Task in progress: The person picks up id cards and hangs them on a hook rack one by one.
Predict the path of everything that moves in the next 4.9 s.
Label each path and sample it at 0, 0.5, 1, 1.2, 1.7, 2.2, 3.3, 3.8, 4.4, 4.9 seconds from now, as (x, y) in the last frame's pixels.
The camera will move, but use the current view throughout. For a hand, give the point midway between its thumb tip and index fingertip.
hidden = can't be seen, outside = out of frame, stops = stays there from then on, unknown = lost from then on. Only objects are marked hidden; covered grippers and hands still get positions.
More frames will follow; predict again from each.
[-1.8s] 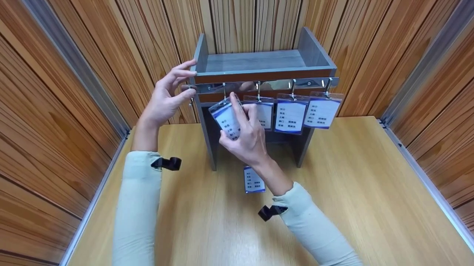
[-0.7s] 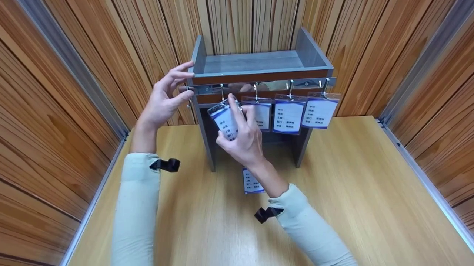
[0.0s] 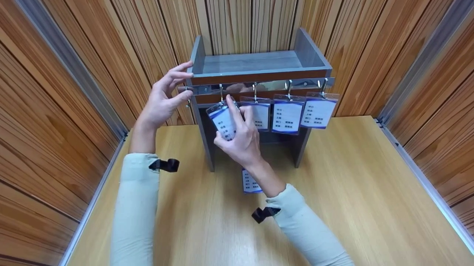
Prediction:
right hand: (227, 115) (225, 113) (224, 112) (223, 112) (225, 115) (228, 121) (244, 142) (250, 151) (246, 160) (244, 167)

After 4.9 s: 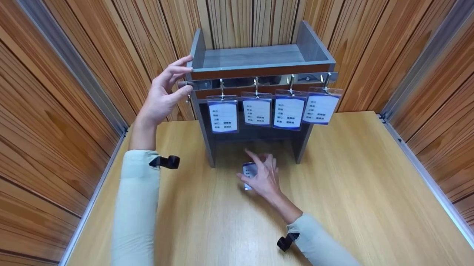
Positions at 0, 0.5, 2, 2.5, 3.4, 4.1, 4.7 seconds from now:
blue and white ID card in clear holder: (253, 176) (253, 175) (251, 175) (251, 175) (248, 176) (246, 174) (241, 170)
right hand: (245, 163) (246, 166) (252, 171) (249, 171) (249, 174) (247, 171) (243, 167)

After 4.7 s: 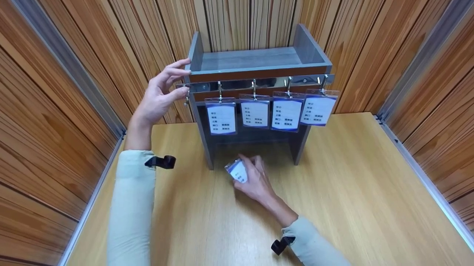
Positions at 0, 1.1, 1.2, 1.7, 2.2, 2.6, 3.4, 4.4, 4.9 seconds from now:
blue and white ID card in clear holder: (239, 172) (219, 161) (217, 159) (205, 148) (201, 135) (195, 127) (189, 120) stops
right hand: (241, 169) (220, 158) (217, 156) (205, 144) (202, 131) (195, 122) (190, 114) stops

